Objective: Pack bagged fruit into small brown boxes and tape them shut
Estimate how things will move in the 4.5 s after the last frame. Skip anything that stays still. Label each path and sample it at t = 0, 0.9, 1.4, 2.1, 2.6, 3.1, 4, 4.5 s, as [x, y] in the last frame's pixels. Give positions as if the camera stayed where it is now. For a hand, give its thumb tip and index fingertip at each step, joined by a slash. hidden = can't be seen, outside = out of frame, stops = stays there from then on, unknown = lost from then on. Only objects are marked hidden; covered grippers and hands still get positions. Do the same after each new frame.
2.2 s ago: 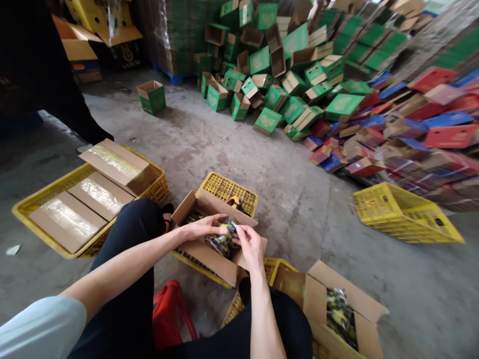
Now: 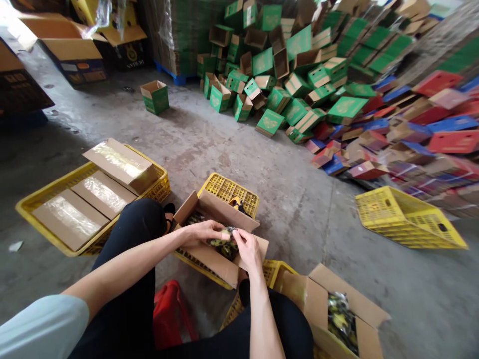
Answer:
bagged green fruit: hidden [214, 230] [215, 231] [226, 231] [231, 221] [231, 227] stops
left hand: [230, 237]/[229, 239] [205, 222]/[208, 225] unknown
right hand: [233, 229]/[229, 230] [219, 236]/[214, 228] [214, 240]/[213, 240] [238, 232]/[233, 237] [239, 227]/[245, 217] [239, 226]/[236, 219] [241, 225]/[237, 227] [238, 225]/[240, 217]

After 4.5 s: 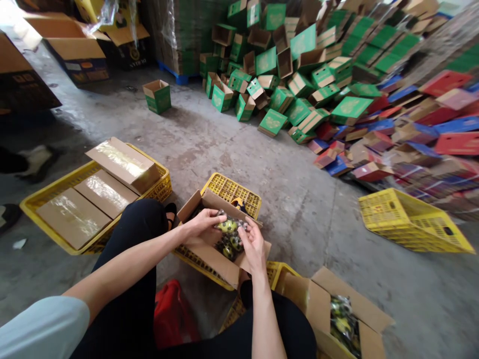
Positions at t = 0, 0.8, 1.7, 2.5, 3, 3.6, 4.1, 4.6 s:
small open brown cardboard box: [221, 236] [221, 236] [221, 236] [221, 236] [221, 236] [212, 242] [205, 263] [207, 261]
bagged green fruit: [231, 229] [231, 231] [229, 227] [228, 227] [227, 231] [222, 248] [214, 269] [212, 260]
left hand: [228, 218]/[228, 221] [224, 235]/[232, 213] [225, 230]/[229, 207] [227, 216]/[227, 221] [227, 216]/[223, 223] [198, 273]/[206, 249] [192, 303]/[204, 267] [200, 256]/[205, 243]
right hand: [240, 227]/[243, 218] [241, 229]/[240, 223] [239, 233]/[237, 227] [230, 231]/[233, 219] [237, 228]/[232, 228] [232, 252]/[228, 251] [225, 276]/[220, 273] [216, 268]/[213, 265]

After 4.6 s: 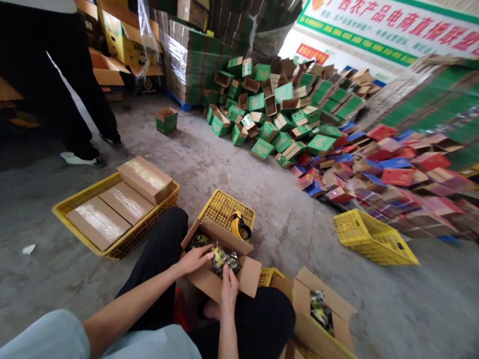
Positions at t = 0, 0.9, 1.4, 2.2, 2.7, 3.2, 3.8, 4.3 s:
bagged green fruit: [222, 259] [211, 250] [206, 245] hidden hidden hidden hidden hidden
left hand: [214, 254]/[216, 246] [206, 237]/[208, 232] [201, 245]/[210, 235] [204, 251]/[212, 248] [226, 254]/[226, 249] [224, 250]/[226, 252] [224, 256]/[224, 248] [223, 255]/[222, 245]

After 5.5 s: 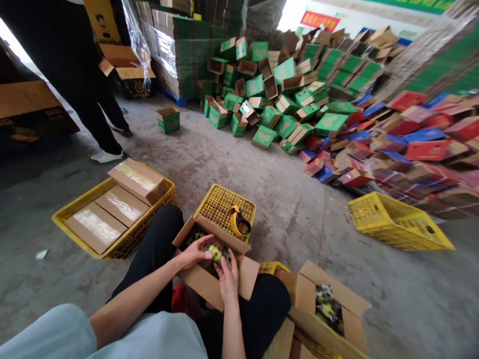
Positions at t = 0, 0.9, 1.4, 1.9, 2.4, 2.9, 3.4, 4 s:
bagged green fruit: hidden hidden hidden hidden hidden [220, 262] [220, 260] [216, 252]
left hand: [211, 256]/[214, 238] [212, 243]/[216, 249] [209, 238]/[212, 241] [197, 230]/[204, 231] [200, 232]/[207, 234] [209, 237]/[212, 239] [216, 246]/[217, 242] [215, 251]/[215, 235]
right hand: [223, 256]/[227, 247] [229, 256]/[227, 254] [221, 257]/[222, 252] [216, 246]/[215, 252] [208, 256]/[209, 247] [224, 269]/[220, 261] [231, 258]/[227, 259] [220, 255]/[219, 250]

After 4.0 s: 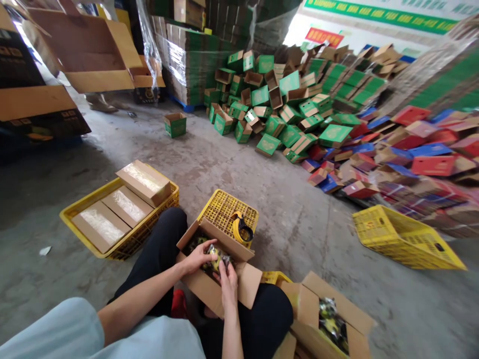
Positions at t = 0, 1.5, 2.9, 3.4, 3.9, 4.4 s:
left hand: [218, 257]/[218, 240] [217, 251]/[220, 250] [219, 256]/[222, 252] [219, 250]/[215, 256] [219, 271]/[223, 251] [216, 249]/[216, 249]
right hand: [222, 261]/[221, 256] [230, 264]/[228, 261] [230, 265]/[229, 262] [224, 266]/[235, 254] [235, 263]/[226, 261] [227, 261]/[216, 273]

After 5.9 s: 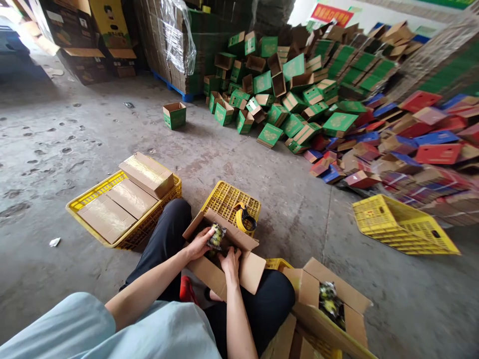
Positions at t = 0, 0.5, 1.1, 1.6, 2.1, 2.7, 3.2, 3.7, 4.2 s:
bagged green fruit: [217, 237] [226, 249] hidden hidden hidden hidden hidden hidden hidden
bagged green fruit: [225, 255] [239, 260] [241, 261] [230, 258] [226, 255] [225, 257] [226, 256] [234, 254] [234, 258]
left hand: [215, 228]/[218, 231] [229, 255]/[230, 244] [226, 262]/[229, 259] [224, 257]/[226, 245] [227, 252]/[229, 246] [225, 243]/[223, 249] [224, 239]/[222, 250] [218, 232]/[223, 240] [217, 232]/[222, 239]
right hand: [220, 253]/[225, 247] [242, 264]/[246, 255] [246, 267]/[247, 256] [238, 260]/[234, 249] [236, 259]/[234, 253] [237, 257]/[234, 255] [228, 260]/[236, 250] [237, 257]/[237, 250] [241, 259]/[242, 252]

